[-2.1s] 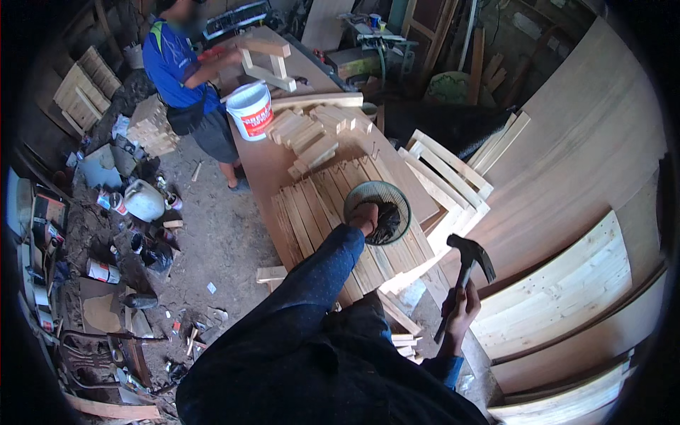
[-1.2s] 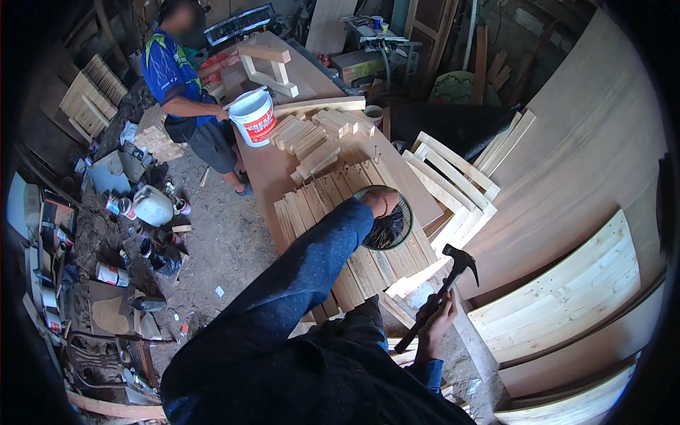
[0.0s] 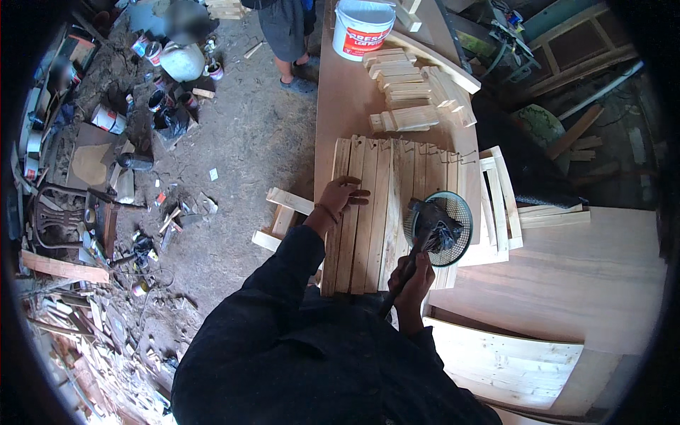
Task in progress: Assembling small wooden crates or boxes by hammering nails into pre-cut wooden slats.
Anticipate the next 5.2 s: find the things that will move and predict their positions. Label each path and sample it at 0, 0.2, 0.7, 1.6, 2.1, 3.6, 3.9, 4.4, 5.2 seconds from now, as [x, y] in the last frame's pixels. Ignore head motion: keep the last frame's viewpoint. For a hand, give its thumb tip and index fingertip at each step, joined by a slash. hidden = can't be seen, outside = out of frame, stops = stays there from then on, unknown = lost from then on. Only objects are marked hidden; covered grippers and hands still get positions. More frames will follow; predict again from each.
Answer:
claw hammer: [419, 244] [418, 231] [420, 208] [416, 158] [395, 144] [387, 132] [382, 134] [375, 140] [442, 158]
metal nail: [387, 161] [370, 160] [335, 157] [341, 138] [343, 137] [350, 139] hidden hidden hidden
left hand: [356, 180]/[359, 181] [348, 188]/[359, 184] [344, 156]/[339, 154] [339, 136]/[336, 134] [342, 137]/[340, 132] [347, 142]/[345, 136] [344, 144]/[342, 138] [328, 182]/[322, 161] [337, 176]/[336, 171]
right hand: [423, 253]/[414, 242] [420, 243]/[410, 234] [426, 214]/[416, 206] [419, 165]/[412, 157] [400, 156]/[396, 146] [391, 145]/[385, 128] [388, 143]/[380, 126] [384, 146]/[378, 132] [444, 169]/[441, 156]

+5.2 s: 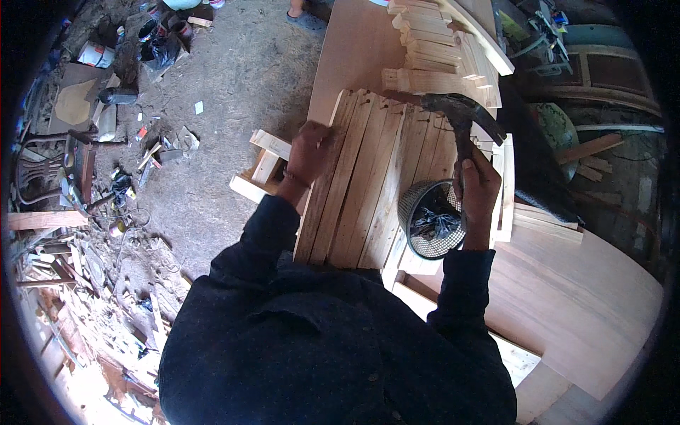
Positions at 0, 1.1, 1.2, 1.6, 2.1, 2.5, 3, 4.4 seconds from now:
claw hammer: [463, 143] [418, 122] [413, 119] [379, 105] [432, 128] [494, 240] [456, 262] [449, 271]
round mesh basket of nails: [436, 219] [436, 219] [436, 219] [436, 219] [436, 219] [436, 219] [436, 219] [451, 188]
metal nail: hidden [348, 93] [349, 95] [355, 95] [364, 94] stops
left hand: [333, 133]/[333, 127] [343, 97]/[342, 93] [342, 100]/[342, 94] [344, 106]/[343, 101] [337, 140]/[336, 125] [323, 209]/[317, 179] [324, 204]/[315, 166] [424, 172]/[427, 139]
right hand: [462, 158]/[462, 140] [428, 141]/[427, 123] [423, 139]/[423, 119] [393, 122]/[390, 98] [435, 145]/[440, 119] [488, 251]/[487, 244] [455, 254]/[453, 259] [447, 269]/[441, 270]

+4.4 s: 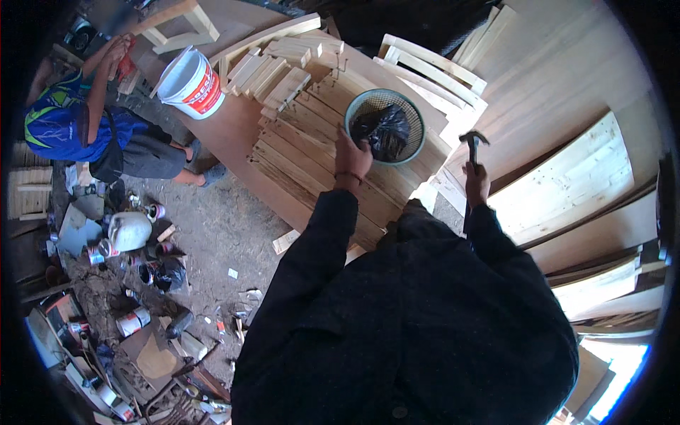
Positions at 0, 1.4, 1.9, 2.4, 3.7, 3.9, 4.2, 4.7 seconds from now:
claw hammer: [473, 161] [460, 190] [460, 179] [468, 196] [474, 163] [473, 152] [470, 143] [452, 130]
round mesh basket of nails: [385, 126] [334, 147] stops
metal nail: hidden hidden hidden [328, 164] [414, 122] stops
left hand: [361, 142]/[337, 125] [330, 165]/[315, 161] [328, 163]/[314, 163] [337, 169]/[329, 162] [415, 126]/[414, 124] stops
right hand: [469, 163]/[469, 168] [458, 194]/[456, 199] [457, 184]/[456, 190] [466, 199]/[465, 207] [474, 168]/[473, 174] [473, 158]/[472, 165] [471, 151]/[470, 155] [455, 141]/[456, 137]

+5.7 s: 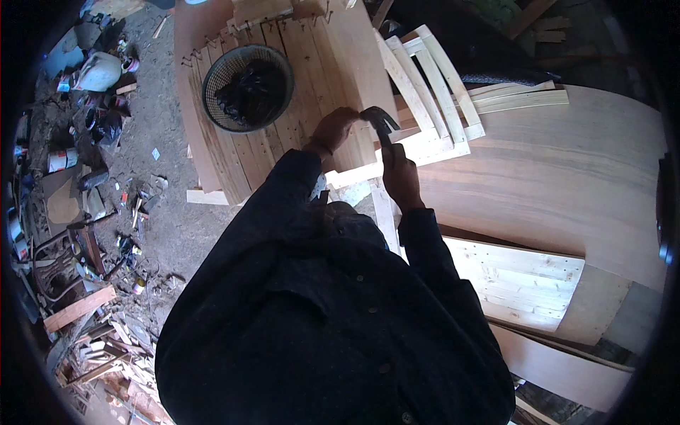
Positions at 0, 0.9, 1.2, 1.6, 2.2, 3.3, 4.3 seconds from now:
claw hammer: [386, 143] [392, 131] [390, 139] [409, 169] [400, 175] [403, 178] [405, 188]
left hand: [349, 122]/[361, 114] [253, 89]/[248, 74] [252, 93]/[242, 77] [249, 99]/[237, 83] [246, 99]/[235, 92] [265, 99]/[268, 92] [299, 117]/[304, 106]
right hand: [386, 150]/[392, 148] [390, 146]/[395, 141] [390, 151]/[391, 152] [408, 169]/[401, 175] [402, 174]/[392, 181] [406, 179]/[394, 187] [409, 188]/[397, 196]

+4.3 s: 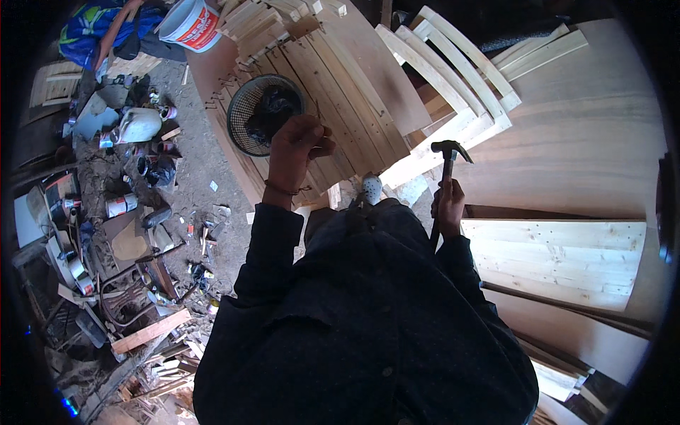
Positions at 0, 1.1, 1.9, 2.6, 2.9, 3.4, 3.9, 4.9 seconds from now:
claw hammer: [446, 177] [451, 185] [419, 149] [448, 174] [444, 177] [441, 176] [447, 181] [439, 173]
metal nail: [318, 110] [382, 114] [390, 123] hidden hidden hidden hidden hidden
metal nail: hidden hidden hidden hidden hidden hidden [293, 115] [373, 118]
left hand: [316, 130]/[318, 119] [382, 120]/[383, 118] [387, 127]/[389, 121] [277, 120]/[272, 121] [272, 122]/[266, 122] [291, 125]/[280, 121] [292, 116]/[294, 111] [371, 120]/[371, 116]
right hand: [450, 176]/[440, 187] [454, 185]/[443, 195] [417, 163]/[424, 159] [447, 177]/[442, 185] [444, 180]/[438, 189] [442, 179]/[434, 186] [448, 184]/[440, 191] [437, 181]/[433, 187]

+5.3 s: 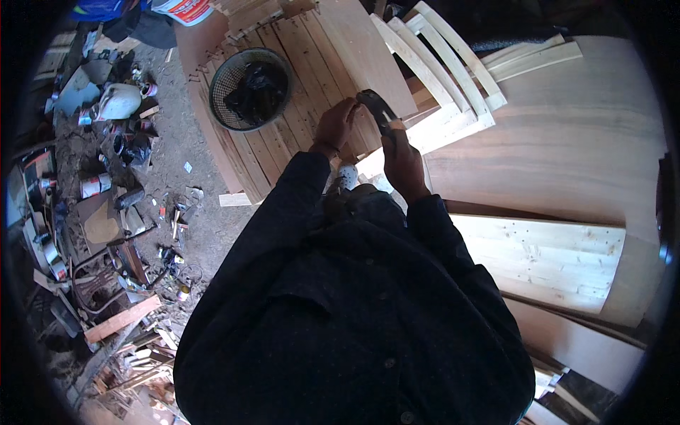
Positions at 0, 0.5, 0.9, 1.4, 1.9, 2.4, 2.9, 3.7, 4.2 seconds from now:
claw hammer: [384, 123] [385, 131] [405, 143] [392, 147] [389, 151] [396, 156] [410, 158] [419, 167] [415, 169]
metal nail: hidden hidden hidden hidden hidden hidden [254, 111] [356, 105] [364, 108]
left hand: [357, 106]/[357, 101] [347, 102]/[348, 98] [275, 97]/[265, 98] [276, 93]/[265, 92] [270, 96]/[261, 91] [265, 91]/[259, 93] [255, 116]/[258, 115] [356, 108]/[358, 104] [359, 109]/[363, 105]
right hand: [383, 139]/[391, 136] [390, 150]/[393, 145] [405, 159]/[407, 158] [393, 159]/[395, 159] [389, 161]/[391, 162] [395, 161]/[395, 166] [409, 167]/[405, 173] [418, 171]/[411, 179] [414, 174]/[409, 183]

